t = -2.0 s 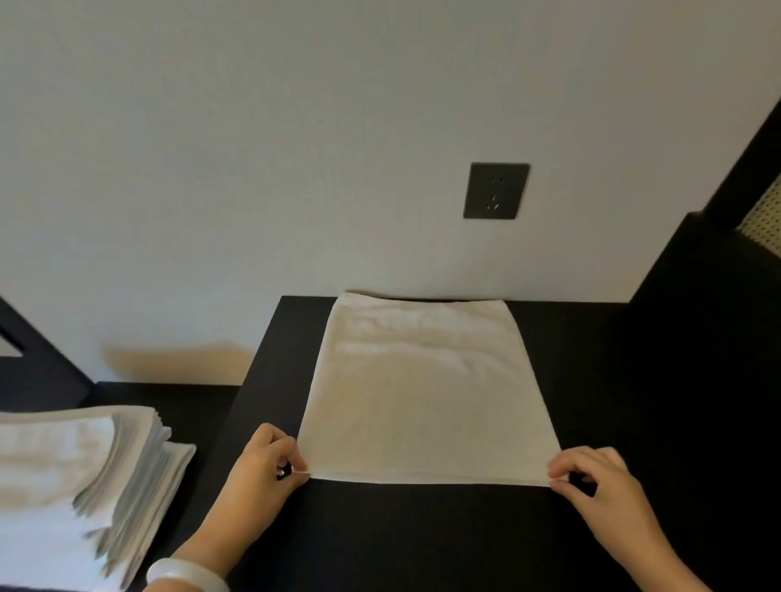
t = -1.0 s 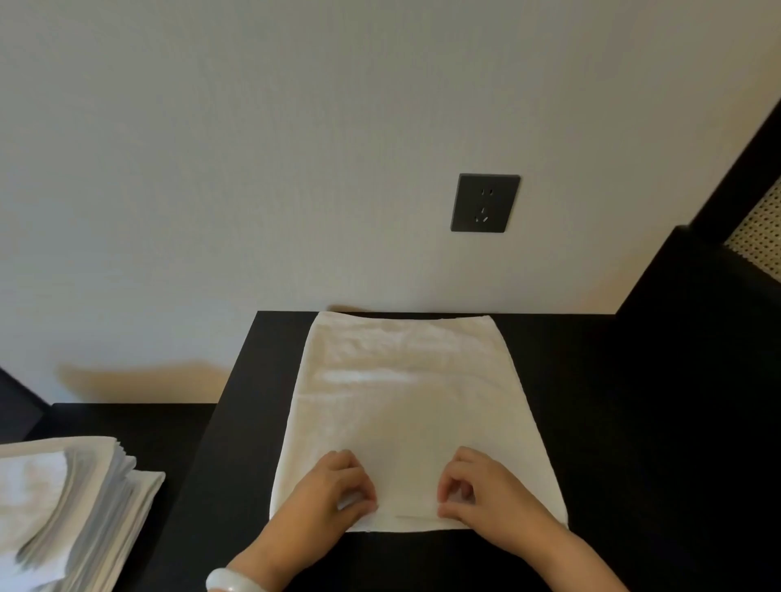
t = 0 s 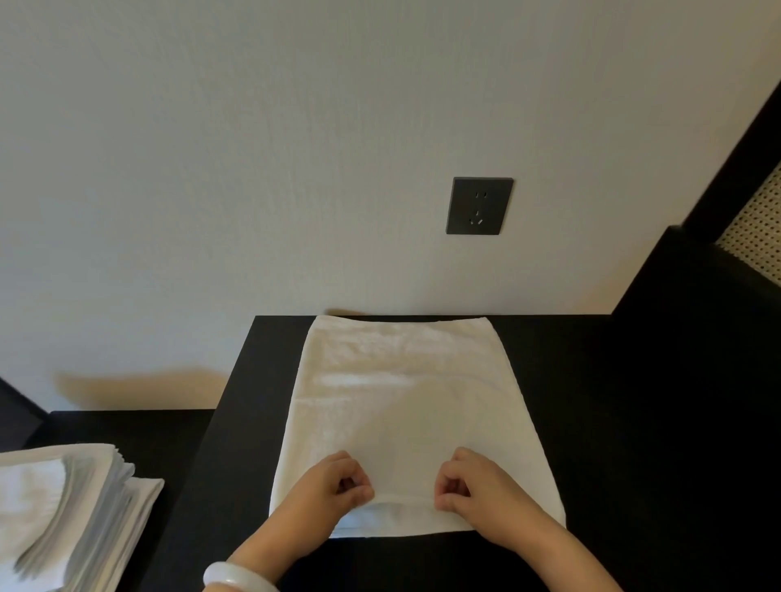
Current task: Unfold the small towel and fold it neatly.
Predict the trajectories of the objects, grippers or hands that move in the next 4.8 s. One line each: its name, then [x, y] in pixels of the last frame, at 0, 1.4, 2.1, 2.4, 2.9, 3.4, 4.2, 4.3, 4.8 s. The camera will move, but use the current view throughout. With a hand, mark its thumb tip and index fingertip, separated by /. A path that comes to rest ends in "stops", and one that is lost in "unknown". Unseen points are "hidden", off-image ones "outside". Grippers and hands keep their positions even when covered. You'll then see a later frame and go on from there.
small white towel: [410, 415] [412, 415] [415, 427] [411, 432] [411, 412] [417, 405] [410, 427] [410, 428] [416, 444]
left hand: [369, 488]/[368, 495] [367, 412]/[364, 389] [387, 395]/[381, 367] [348, 372]/[334, 342] [363, 356]/[349, 330] [359, 343]/[351, 341] [333, 380]/[311, 356] [371, 394]/[358, 390] [366, 438]/[352, 443]
right hand: [433, 498]/[434, 503] [457, 419]/[459, 409] [398, 408]/[405, 364] [455, 371]/[473, 341] [468, 355]/[486, 329] [477, 350]/[502, 322] [477, 378]/[502, 352] [438, 393]/[463, 362] [455, 428]/[480, 390]

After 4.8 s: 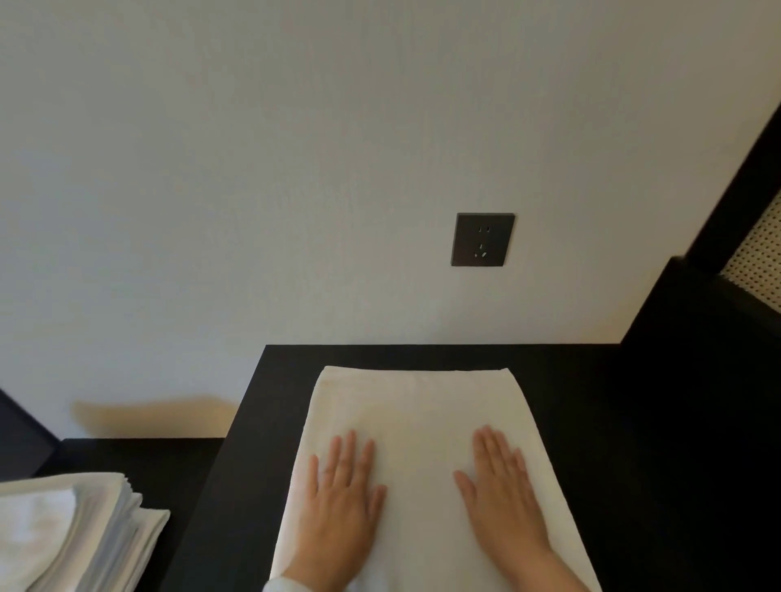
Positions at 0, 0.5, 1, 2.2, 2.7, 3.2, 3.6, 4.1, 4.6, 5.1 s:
small white towel: [423, 480] [428, 494] [428, 496] [422, 469] [420, 449] [417, 444] [416, 446] [414, 441] [414, 445] [428, 444]
left hand: [373, 472]/[359, 478] [385, 562]/[379, 497] outside/[322, 591] [315, 441]/[315, 441] [312, 394]/[317, 399] [317, 387]/[320, 393] [312, 391]/[314, 389] [372, 417]/[361, 392] [328, 426]/[305, 389] [297, 462]/[298, 471]
right hand: [463, 463]/[488, 423] [481, 544]/[493, 482] outside [510, 446]/[508, 433] [501, 402]/[496, 400] [500, 388]/[496, 386] [503, 389]/[508, 381] [448, 414]/[459, 380] [471, 418]/[488, 382] [296, 430]/[296, 395]

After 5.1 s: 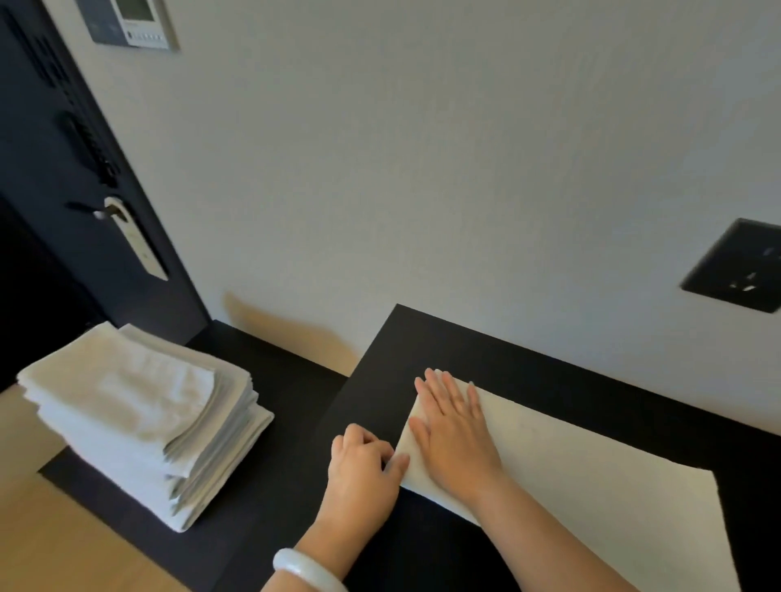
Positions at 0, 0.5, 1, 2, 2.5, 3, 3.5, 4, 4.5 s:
small white towel: [571, 503] [572, 503] [554, 490] [547, 493] [556, 491] [552, 491] [554, 494] [527, 503] [256, 522]
left hand: [410, 450]/[407, 458] [441, 414]/[435, 374] [491, 444]/[482, 392] outside/[708, 544] [524, 467]/[511, 402] [466, 433]/[455, 384] [441, 440]/[408, 405] [401, 415]/[410, 415] [79, 504]/[104, 500]
right hand: [414, 411]/[420, 372] [460, 399]/[474, 362] [669, 533]/[688, 490] outside [640, 499]/[662, 453] [644, 485]/[665, 446] [678, 524]/[734, 523] [664, 487]/[667, 487] [377, 435]/[377, 439]

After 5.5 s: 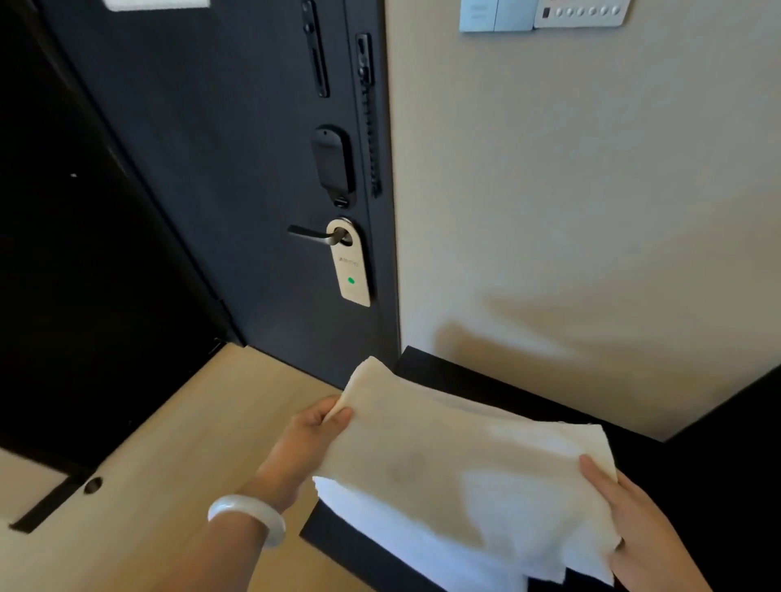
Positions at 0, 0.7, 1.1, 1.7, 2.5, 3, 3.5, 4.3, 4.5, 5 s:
small white towel: [470, 470] [446, 457] [438, 457] [413, 452] [382, 439] [378, 432] [414, 449] [443, 460] [438, 455] [435, 453]
left hand: [351, 406]/[362, 411] [356, 401]/[355, 408] [348, 405]/[349, 403] [305, 441]/[316, 422] [315, 471]/[326, 430] [313, 425]/[315, 416] [338, 415]/[324, 397] [351, 428]/[350, 405] [347, 421]/[347, 408] [347, 408]/[346, 401]
right hand: [574, 457]/[566, 453] [556, 475]/[588, 473] [393, 445]/[417, 411] [353, 420]/[372, 394] [306, 416]/[327, 385] [342, 440]/[366, 398] [399, 464]/[400, 447] [522, 516]/[572, 527] [528, 534]/[562, 545] [526, 477]/[551, 490]

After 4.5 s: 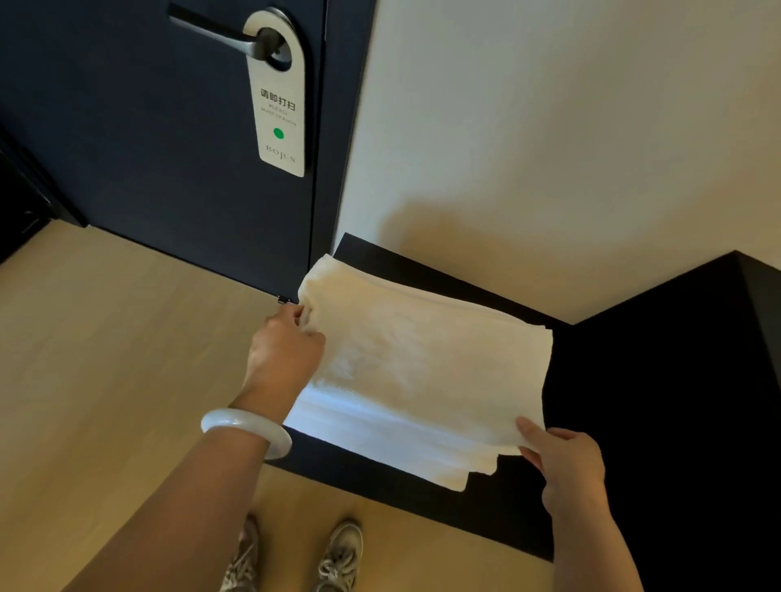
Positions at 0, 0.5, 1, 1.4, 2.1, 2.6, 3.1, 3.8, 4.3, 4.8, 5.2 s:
small white towel: [427, 360] [423, 358] [428, 363] [430, 363] [416, 378] [393, 364] [402, 367] [408, 368] [417, 373] [409, 366] [406, 367]
left hand: [311, 330]/[305, 312] [309, 313]/[302, 304] [310, 317]/[308, 306] [306, 321]/[309, 304] [269, 387]/[272, 358] [282, 360]/[281, 344] [283, 356]/[284, 350] [255, 413]/[252, 383] [290, 383]/[285, 375] [273, 382]/[276, 368] [265, 419]/[265, 397]
right hand: [517, 425]/[542, 428] [518, 374]/[531, 381] [528, 386]/[537, 374] [538, 386]/[559, 376] [306, 329]/[322, 288] [288, 345]/[293, 314] [285, 383]/[309, 318] [275, 381]/[310, 315] [322, 343]/[334, 317] [296, 387]/[304, 323] [306, 379]/[309, 317]

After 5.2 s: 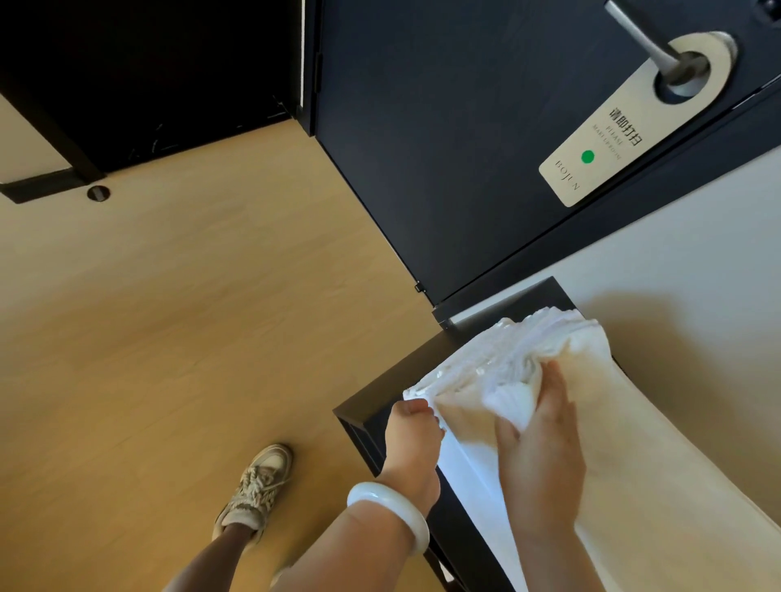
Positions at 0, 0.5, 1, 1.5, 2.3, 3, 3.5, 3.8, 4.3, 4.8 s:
small white towel: [653, 507] [647, 497] [635, 498] [612, 482] [633, 477] [632, 459] [616, 457] [621, 469] [663, 511] [645, 506]
left hand: [430, 427]/[447, 409] [454, 401]/[457, 382] [457, 395]/[466, 390] [411, 408]/[423, 388] [448, 350]/[455, 336] [470, 333]/[466, 323] [469, 350]/[472, 340] [467, 360]/[464, 348] [592, 456]/[628, 406] [578, 414]/[597, 371]
right hand: [495, 419]/[546, 366] [506, 407]/[558, 368] [463, 409]/[532, 368] [445, 433]/[511, 371] [534, 354]/[560, 328] [531, 362]/[567, 332] [521, 362]/[558, 334] [523, 359]/[558, 333] [633, 422]/[648, 391] outside

